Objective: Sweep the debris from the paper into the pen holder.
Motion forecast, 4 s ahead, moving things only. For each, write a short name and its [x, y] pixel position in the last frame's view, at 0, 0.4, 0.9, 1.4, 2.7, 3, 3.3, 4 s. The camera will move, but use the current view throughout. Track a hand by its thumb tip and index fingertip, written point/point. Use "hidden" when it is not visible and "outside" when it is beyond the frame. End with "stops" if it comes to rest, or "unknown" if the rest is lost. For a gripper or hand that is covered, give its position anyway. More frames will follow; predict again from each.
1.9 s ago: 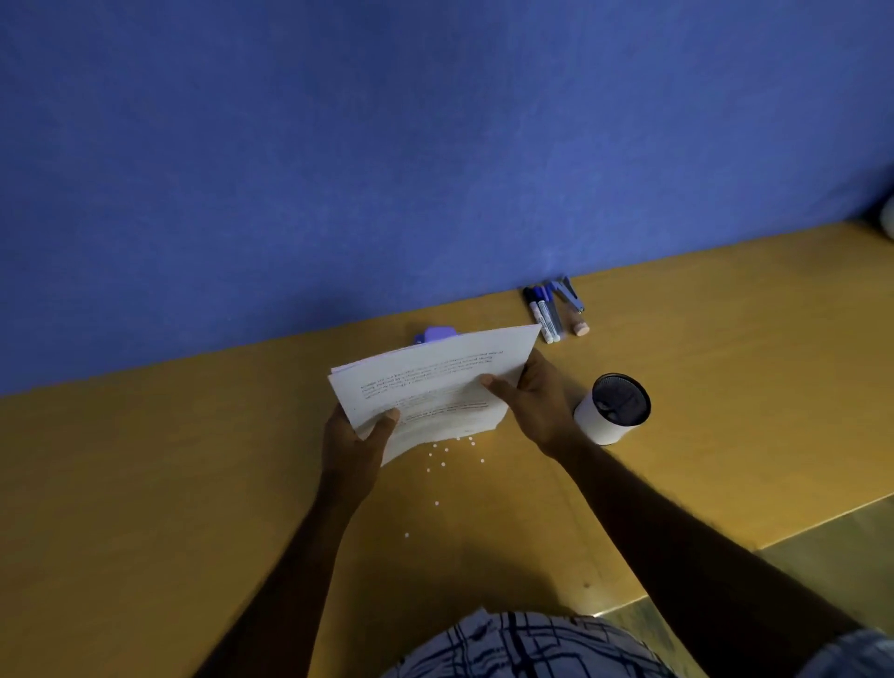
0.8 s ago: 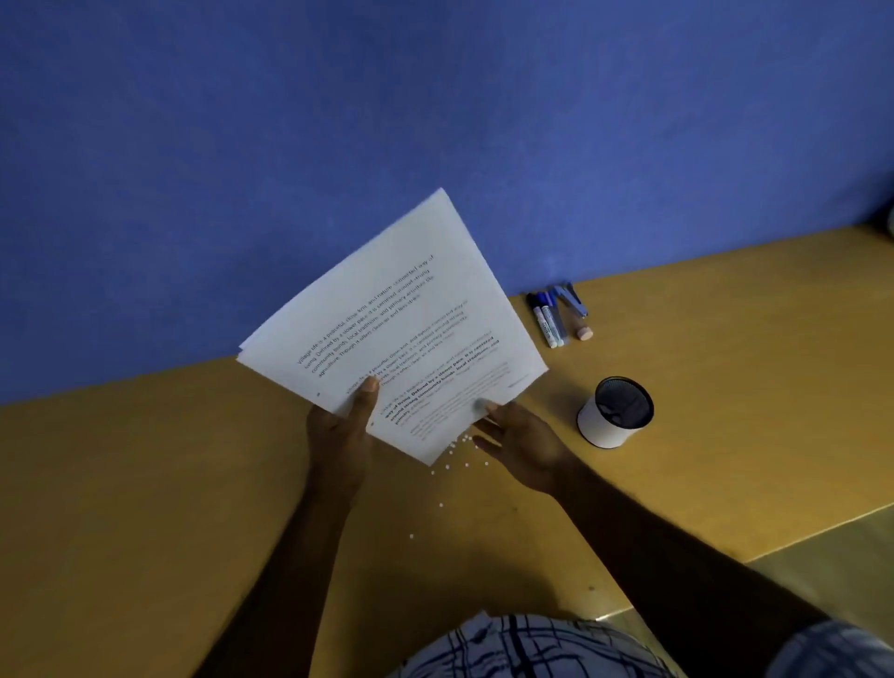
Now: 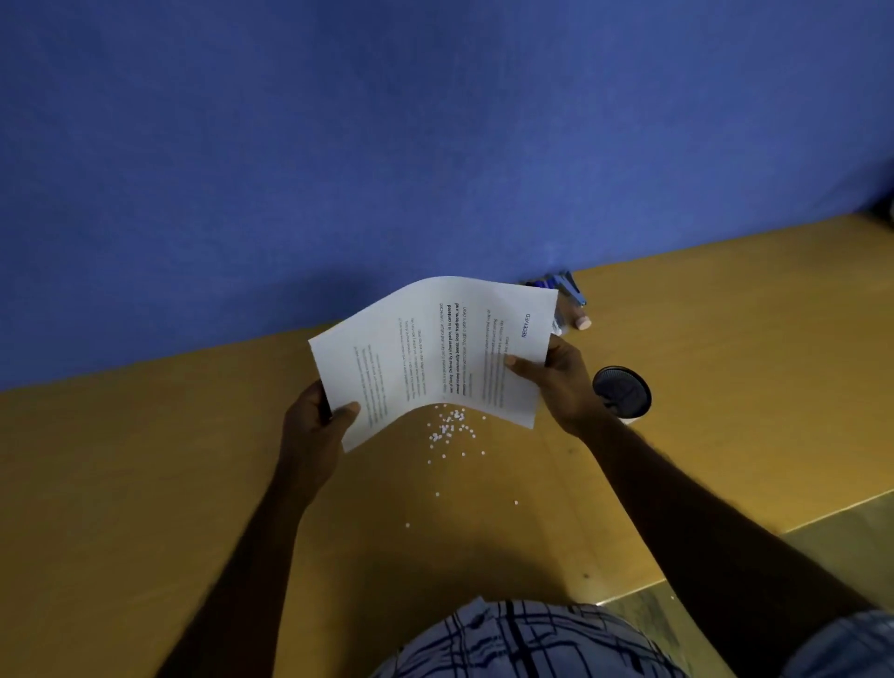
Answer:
stack of printed white paper: [439, 345] [434, 372] [439, 384] [440, 404] [355, 452] [291, 486] [272, 501] [264, 499]
left hand: [357, 406]/[352, 379] [378, 418]/[360, 392] [376, 424]/[359, 399] [375, 434]/[352, 416] [296, 497]/[307, 506] [219, 521]/[224, 535] [190, 528]/[195, 542] [187, 534]/[198, 522]
right hand: [510, 358]/[505, 341] [505, 385]/[505, 358] [510, 376]/[510, 358] [504, 392]/[506, 381] [425, 471]/[428, 443] [372, 513]/[379, 482] [341, 544]/[350, 493] [319, 545]/[327, 520]

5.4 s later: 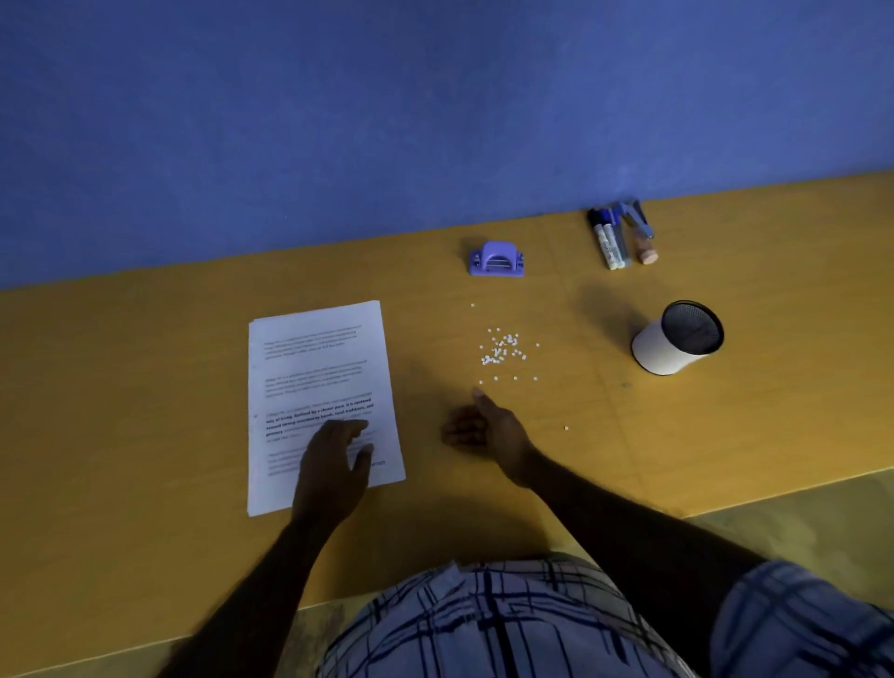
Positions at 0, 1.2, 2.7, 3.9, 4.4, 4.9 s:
small white paper punch dots: [501, 350] [494, 349] [494, 383] [491, 401] stops
left hand: [371, 450]/[363, 427] [437, 369]/[432, 348] [460, 413]/[445, 370] [469, 429]/[459, 381] [457, 425]/[444, 384] [465, 429]/[452, 384]
right hand: [470, 390]/[450, 417] [527, 326]/[491, 344] [483, 420]/[513, 366] [470, 431]/[504, 385] [480, 403]/[479, 356] [502, 410]/[519, 360]

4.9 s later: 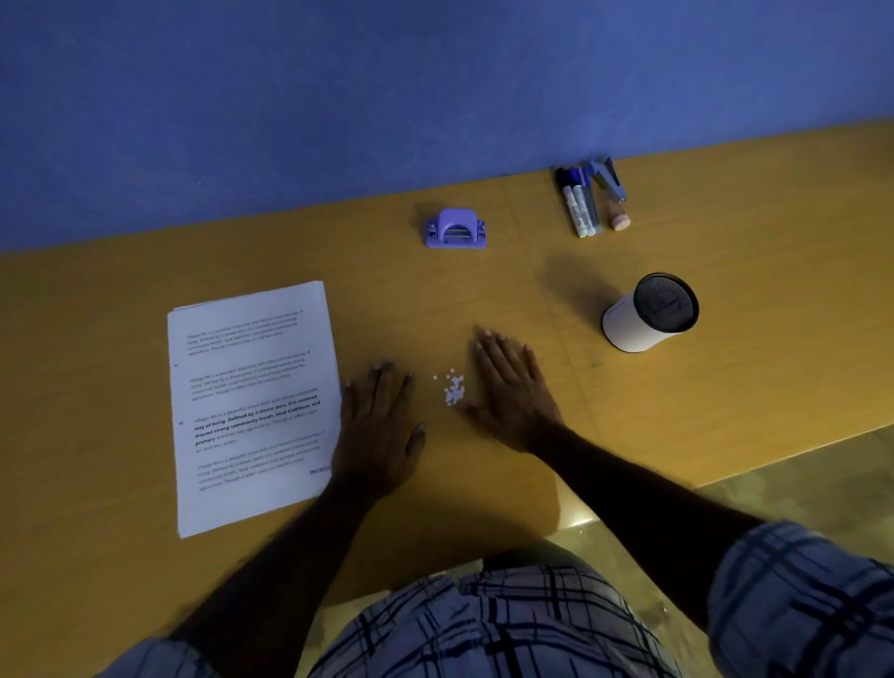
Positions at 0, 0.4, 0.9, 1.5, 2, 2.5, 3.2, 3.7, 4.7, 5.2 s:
small white paper punch dots: [454, 390] [454, 390] [461, 396] [455, 399] [455, 399] [452, 401] [442, 395] [455, 387] [664, 292] [456, 390]
left hand: [422, 425]/[407, 374] [434, 418]/[419, 364] [453, 428]/[455, 376] [428, 430]/[422, 377] [437, 433]/[437, 384] [412, 430]/[400, 386] [409, 433]/[397, 409] [421, 426]/[406, 407] [520, 383]/[498, 372] [493, 383]/[463, 377]
right hand: [464, 401]/[481, 343] [472, 415]/[485, 357] [466, 427]/[478, 373] [478, 420]/[481, 370] [468, 394]/[487, 347] [458, 423]/[442, 398] [453, 406]/[441, 394] [468, 384]/[465, 375] [689, 287]/[679, 280] [703, 286]/[680, 279]

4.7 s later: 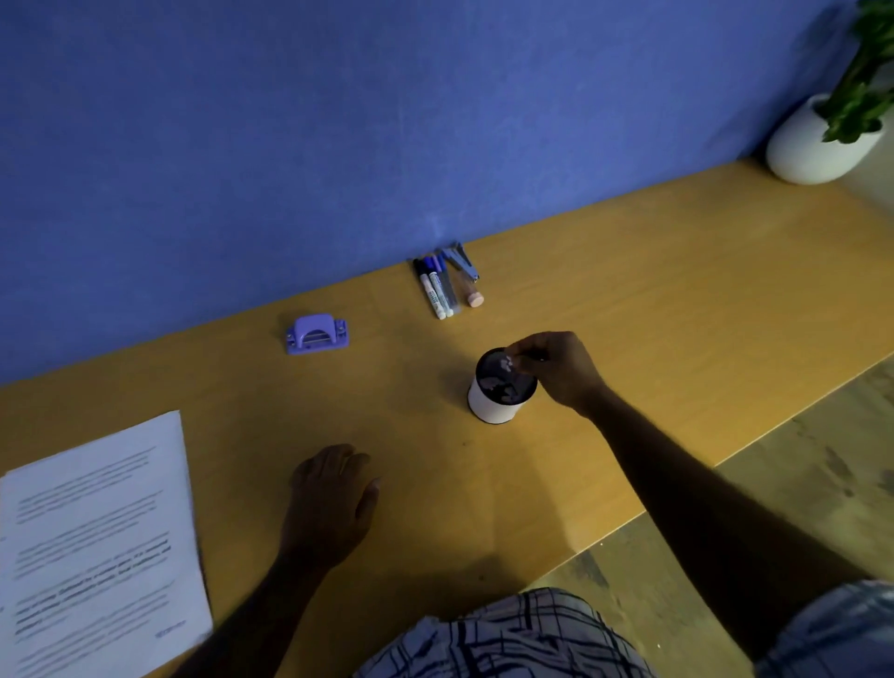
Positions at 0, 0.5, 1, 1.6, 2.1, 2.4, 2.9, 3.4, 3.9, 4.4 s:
small white paper punch dots: [507, 363] [323, 500] [323, 500] [323, 500] [323, 500] [323, 500] [323, 500] [329, 500] [325, 498] [321, 497]
left hand: [373, 485]/[360, 473] [339, 493]/[321, 487] [292, 522]/[279, 505] [272, 535]/[263, 517] [276, 524]/[271, 517] [282, 528]/[272, 516] [315, 553]/[289, 503] [324, 545]/[309, 490] [302, 551]/[290, 493] [275, 550]/[265, 501]
right hand: [518, 360]/[509, 355] [529, 357]/[508, 354] [537, 369]/[517, 351] [521, 376]/[516, 355] [521, 372]/[511, 357] [523, 360]/[510, 351] [394, 482]/[393, 468] [366, 513]/[370, 493] [334, 493]/[336, 488] [316, 507]/[318, 484]

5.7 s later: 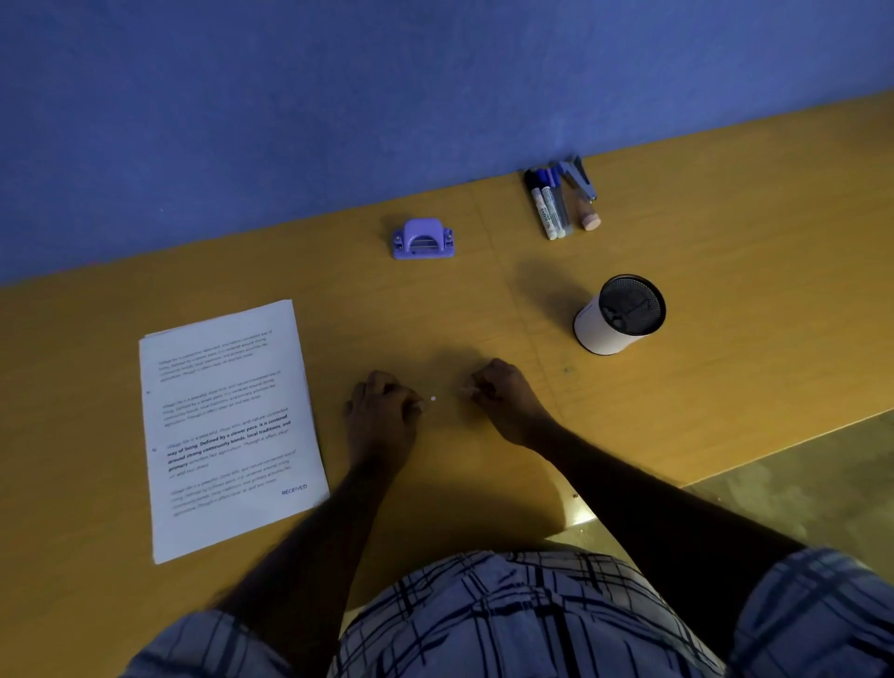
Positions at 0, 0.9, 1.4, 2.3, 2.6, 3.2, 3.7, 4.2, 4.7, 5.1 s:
small white paper punch dots: [468, 389] [645, 287] [638, 296] hidden hidden hidden hidden hidden hidden hidden
left hand: [422, 405]/[414, 403] [574, 281]/[565, 294] [626, 288]/[633, 284] [640, 257]/[644, 258] [601, 230]/[628, 264] [427, 349]/[431, 341] [390, 407]/[389, 398] [422, 405]/[419, 400] [424, 400]/[428, 395] [425, 396]/[423, 395]
right hand: [469, 391]/[471, 394] [642, 288]/[641, 298] [655, 291]/[639, 286] [670, 299]/[654, 288] [681, 300]/[661, 284] [515, 371]/[515, 351] [444, 405]/[441, 394] [437, 399]/[431, 388] [433, 393]/[428, 391] [482, 365]/[480, 368]

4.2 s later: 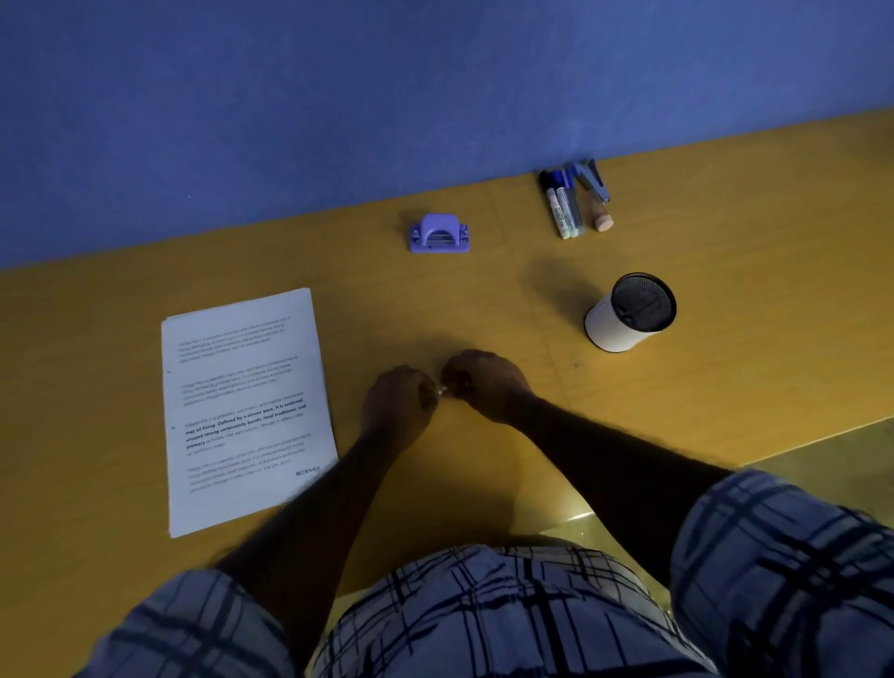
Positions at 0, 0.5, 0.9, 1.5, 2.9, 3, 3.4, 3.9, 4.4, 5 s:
left hand: [435, 394]/[432, 389] [437, 389]/[440, 385] [437, 386]/[435, 384] [441, 390]/[431, 390] [633, 285]/[643, 282] [632, 281]/[646, 278] [605, 293]/[608, 279] [440, 371]/[441, 362] [391, 394]/[391, 386] [391, 394]/[391, 385]
right hand: [450, 389]/[444, 378] [445, 383]/[441, 381] [495, 356]/[493, 359] [677, 289]/[666, 290] [681, 296]/[665, 291] [688, 296]/[668, 290] [665, 294]/[651, 283] [517, 364]/[515, 357] [443, 392]/[446, 384] [449, 390]/[443, 382]

